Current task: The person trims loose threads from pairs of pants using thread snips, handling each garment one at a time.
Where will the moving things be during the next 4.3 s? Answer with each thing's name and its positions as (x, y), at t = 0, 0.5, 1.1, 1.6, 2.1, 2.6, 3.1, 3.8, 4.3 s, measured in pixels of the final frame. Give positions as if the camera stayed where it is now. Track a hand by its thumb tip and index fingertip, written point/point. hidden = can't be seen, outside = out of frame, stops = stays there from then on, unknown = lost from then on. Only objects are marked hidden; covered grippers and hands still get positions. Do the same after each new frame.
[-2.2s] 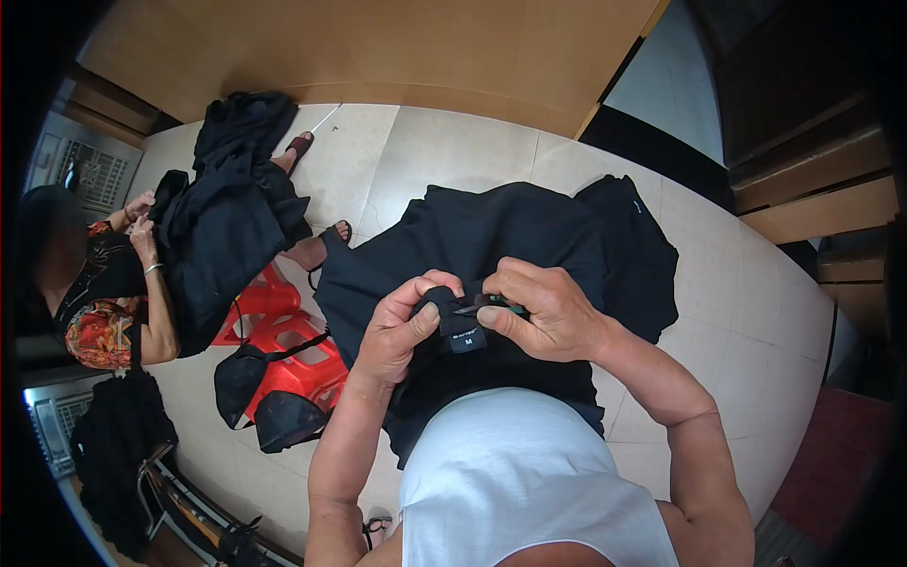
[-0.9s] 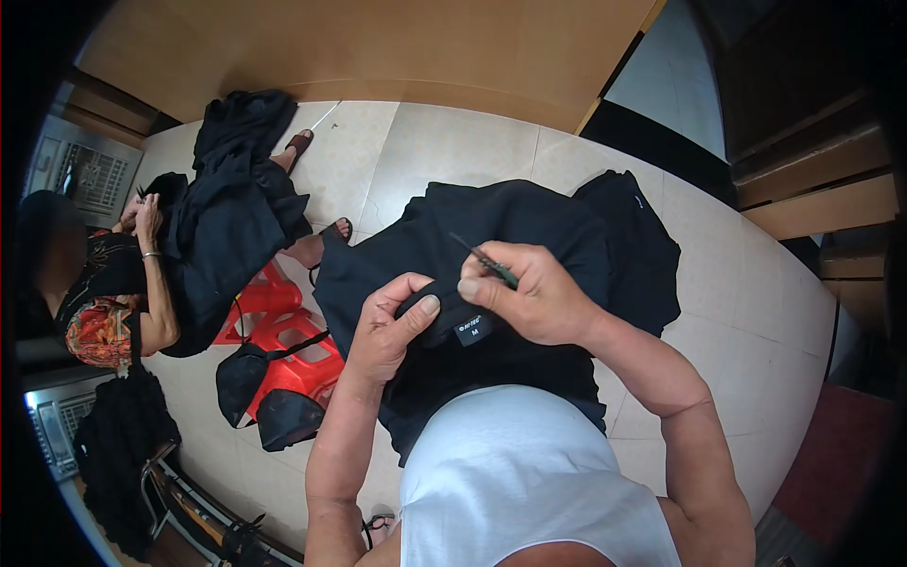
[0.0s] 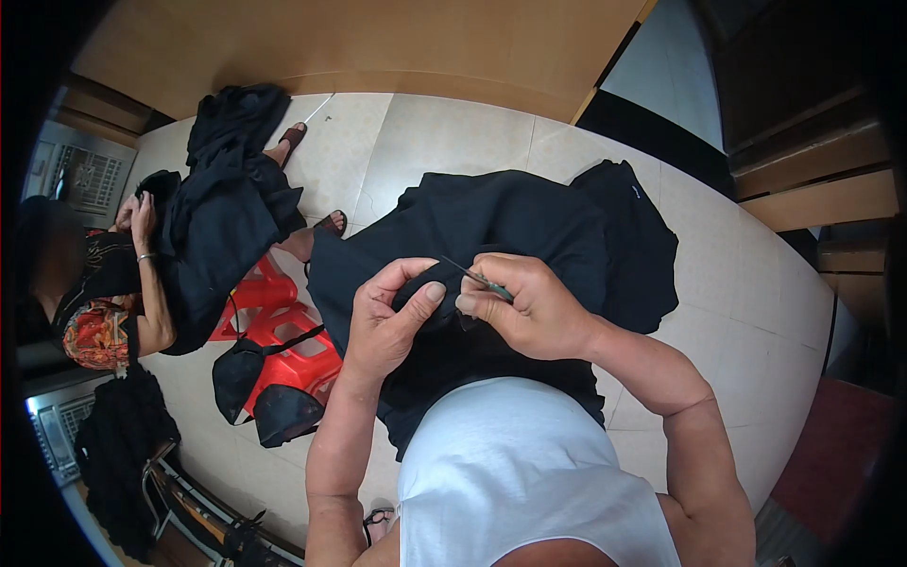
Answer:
green-handled thread snips: (485, 282) (498, 291) (508, 286) (509, 283) (499, 275) (507, 269) (498, 300) (495, 293) (512, 244)
left hand: (441, 289)/(443, 268) (429, 279)/(431, 260) (432, 280)/(435, 260) (430, 284)/(432, 264) (471, 303)/(471, 281) (473, 301)/(472, 298) (449, 276)/(447, 276) (451, 271)/(450, 273) (432, 248)/(428, 234)
right hand: (466, 304)/(474, 305) (488, 296)/(511, 290) (479, 300)/(494, 299) (488, 294)/(488, 297) (480, 300)/(481, 305) (487, 296)/(493, 304) (484, 303)/(499, 302) (484, 294)/(501, 302) (498, 261)/(511, 259)

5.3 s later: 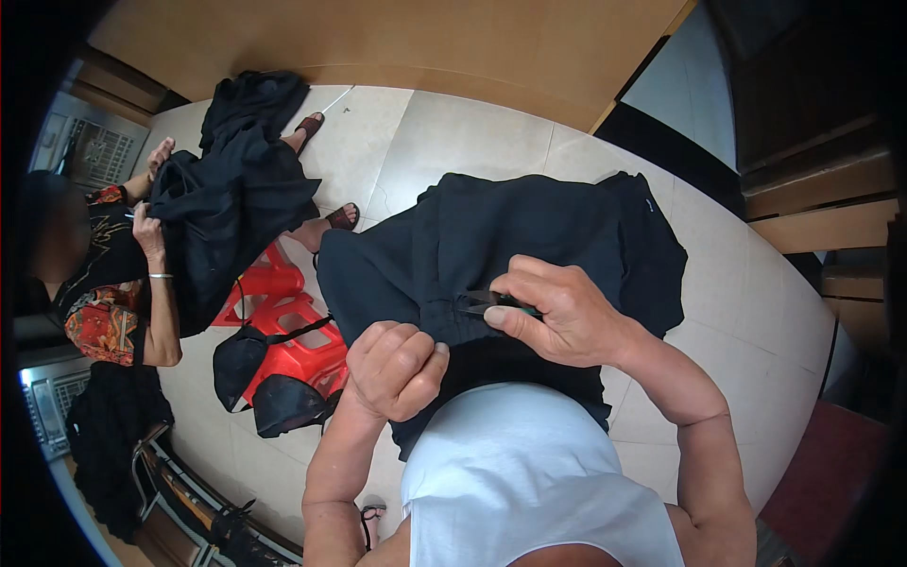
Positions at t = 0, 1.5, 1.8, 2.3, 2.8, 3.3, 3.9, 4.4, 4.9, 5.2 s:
black pants: (475, 252) (461, 256) (462, 255) (459, 253) (456, 249) (468, 261) (474, 250) (480, 241) stops
green-handled thread snips: (499, 301) (479, 287) (500, 288) (458, 303) (486, 271) (486, 311) (487, 309) (498, 298) stops
left hand: (440, 345)/(443, 352) (444, 360)/(445, 370) (440, 352)/(437, 364) (450, 362)/(447, 368) (437, 345)/(434, 356) (438, 343)/(432, 359) (447, 335)/(439, 349) (447, 324)/(439, 333) stops
right hand: (494, 314)/(499, 307) (470, 306)/(474, 309) (476, 305)/(481, 302) (467, 325)/(477, 329) (480, 315)/(492, 315) (488, 323)/(500, 311) (491, 322)/(489, 308) (501, 312)/(504, 303) (502, 307)/(499, 297) (498, 313)/(496, 301)

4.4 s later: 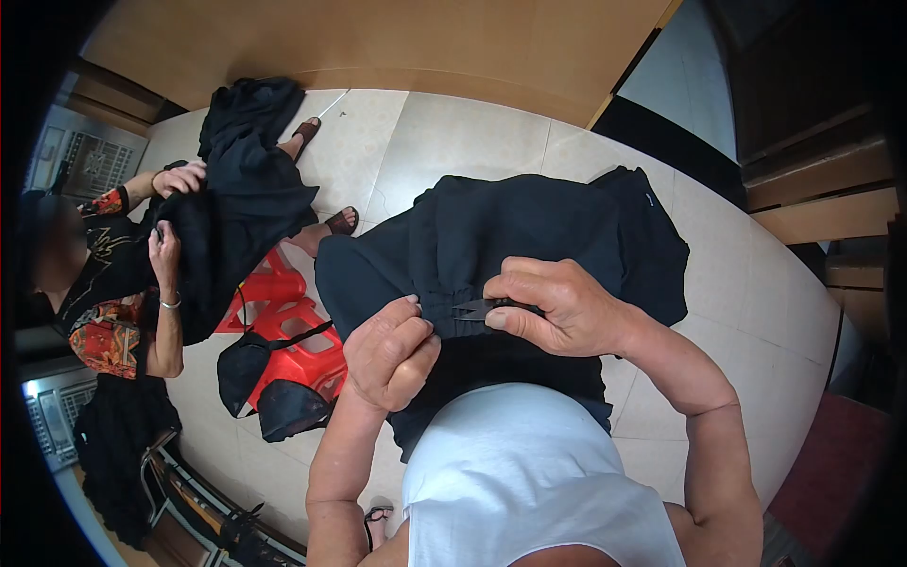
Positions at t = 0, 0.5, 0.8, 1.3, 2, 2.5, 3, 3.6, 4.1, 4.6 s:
green-handled thread snips: (490, 306) (489, 307) (489, 309) (466, 302) (486, 286) (479, 287) (498, 301) (490, 296) (465, 288) (472, 286)
right hand: (494, 321)/(497, 311) (495, 315)/(492, 305) (492, 321)/(490, 309) (461, 314)/(467, 308) (465, 305)/(468, 305) (465, 309)/(482, 315) (499, 300)/(514, 307) (494, 295)/(515, 298) (463, 300)/(474, 302) (462, 303)/(473, 305)

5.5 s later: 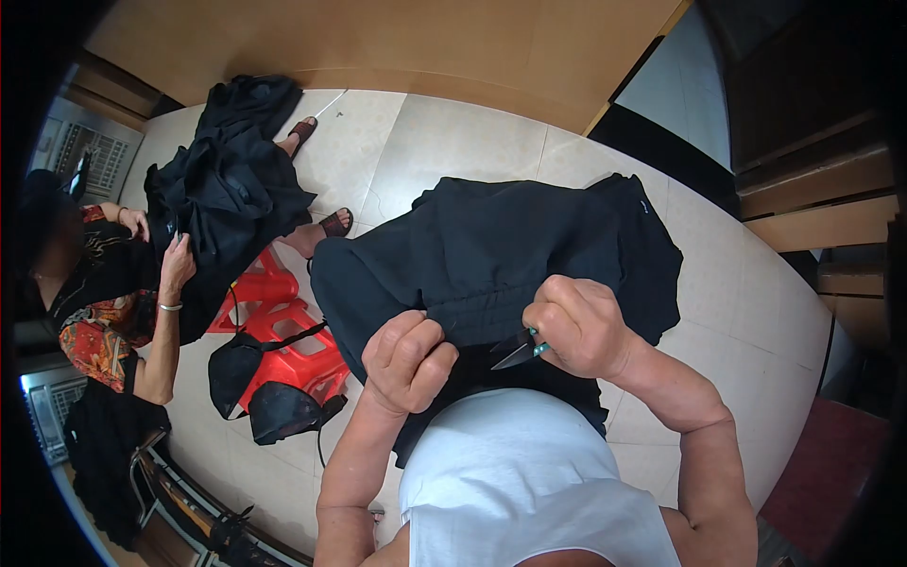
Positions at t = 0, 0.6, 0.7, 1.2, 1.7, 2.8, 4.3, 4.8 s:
black pants: (475, 255) (480, 250) (479, 250) (454, 249) (445, 238) (481, 326) (480, 287) (445, 292)
green-handled thread snips: (524, 349) (536, 346) (535, 347) (475, 301) (487, 270) (521, 178) (613, 220) (629, 315)
left hand: (449, 336)/(449, 346) (440, 327)/(442, 347) (441, 330)/(441, 352) (451, 348)/(446, 359) (447, 336)/(440, 343) (471, 227)/(486, 186) (329, 327)/(332, 307) (341, 336)/(344, 322)
right hand: (537, 310)/(533, 318) (542, 301)/(548, 318) (542, 308)/(544, 319) (481, 315)/(480, 303) (478, 292)/(492, 286) (498, 212)/(508, 198) (624, 246)/(605, 224) (622, 340)/(618, 321)

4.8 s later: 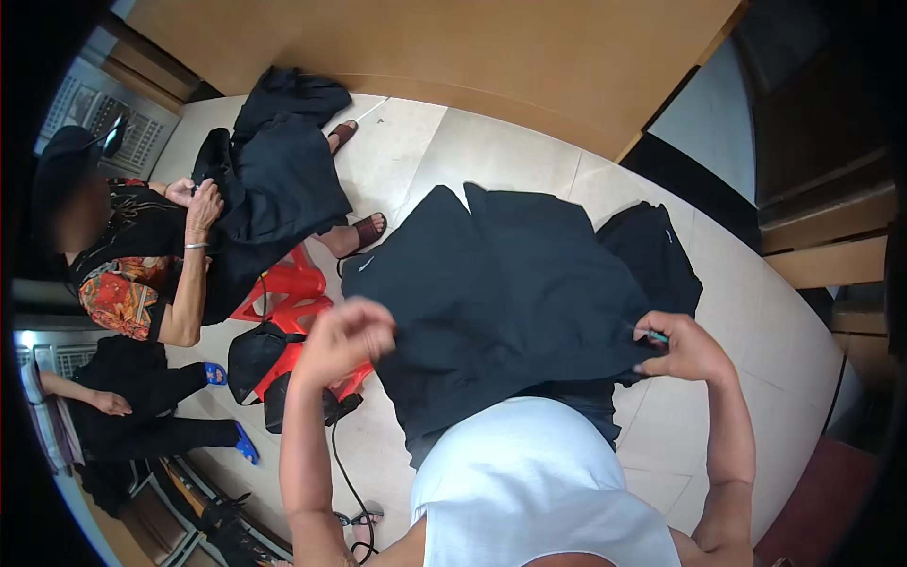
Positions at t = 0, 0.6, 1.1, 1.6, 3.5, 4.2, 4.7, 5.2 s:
black pants: (489, 305) (478, 297) (457, 327) (475, 301) (497, 289) (500, 288) (490, 281) (484, 270)
green-handled thread snips: (653, 337) (557, 254) (445, 263) (488, 383) (437, 342) (440, 347) (429, 340) (462, 314)
left hand: (389, 338)/(392, 325) (349, 259)/(350, 255) (368, 319)/(370, 313) (365, 347)/(357, 359) (401, 351)/(388, 370) (399, 353)/(390, 370) (395, 347)/(384, 364) (391, 341)/(379, 356)
right hand: (646, 360)/(643, 342) (545, 280)/(549, 274) (452, 275)/(445, 270) (490, 359)/(487, 360) (437, 348)/(442, 341) (439, 349)/(444, 344) (416, 345)/(417, 339) (432, 326)/(441, 332)

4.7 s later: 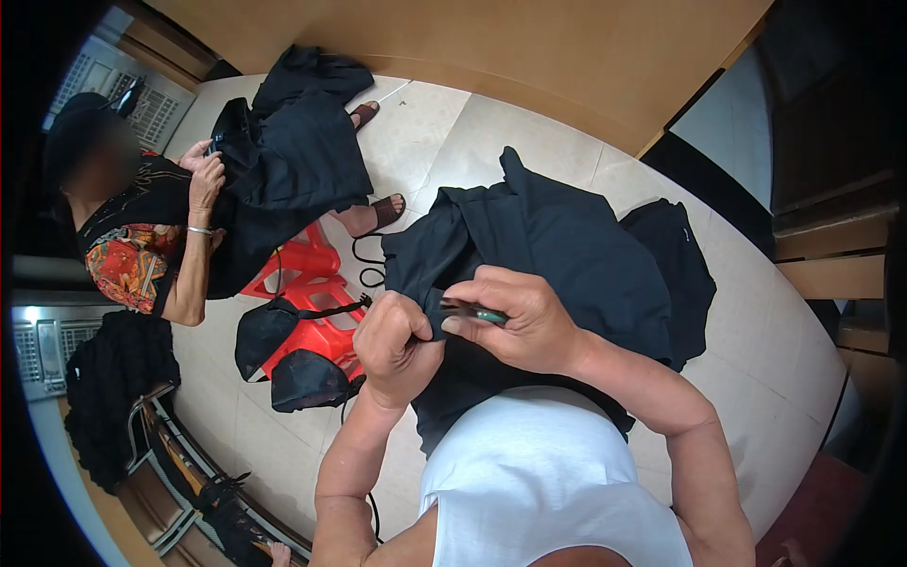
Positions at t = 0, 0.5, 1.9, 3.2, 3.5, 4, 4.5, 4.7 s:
black pants: (539, 252) (534, 239) (539, 245) (524, 278) (553, 271) (568, 245) (572, 254) (622, 262)
green-handled thread snips: (472, 310) (510, 284) (475, 301) (564, 190) (614, 199) (584, 274) (571, 308) (653, 174)
left hand: (431, 318)/(422, 335) (428, 312)/(418, 326) (435, 310)/(417, 323) (471, 206)/(485, 189) (494, 206)/(510, 191) (498, 206)/(503, 188) (531, 195)/(536, 182) (573, 211)/(576, 203)
right hand: (458, 315)/(460, 309) (477, 296)/(486, 302) (467, 308)/(485, 309) (548, 211)/(549, 217) (593, 214)/(593, 222) (565, 281)/(563, 285) (569, 317)/(563, 316) (632, 197)/(622, 179)

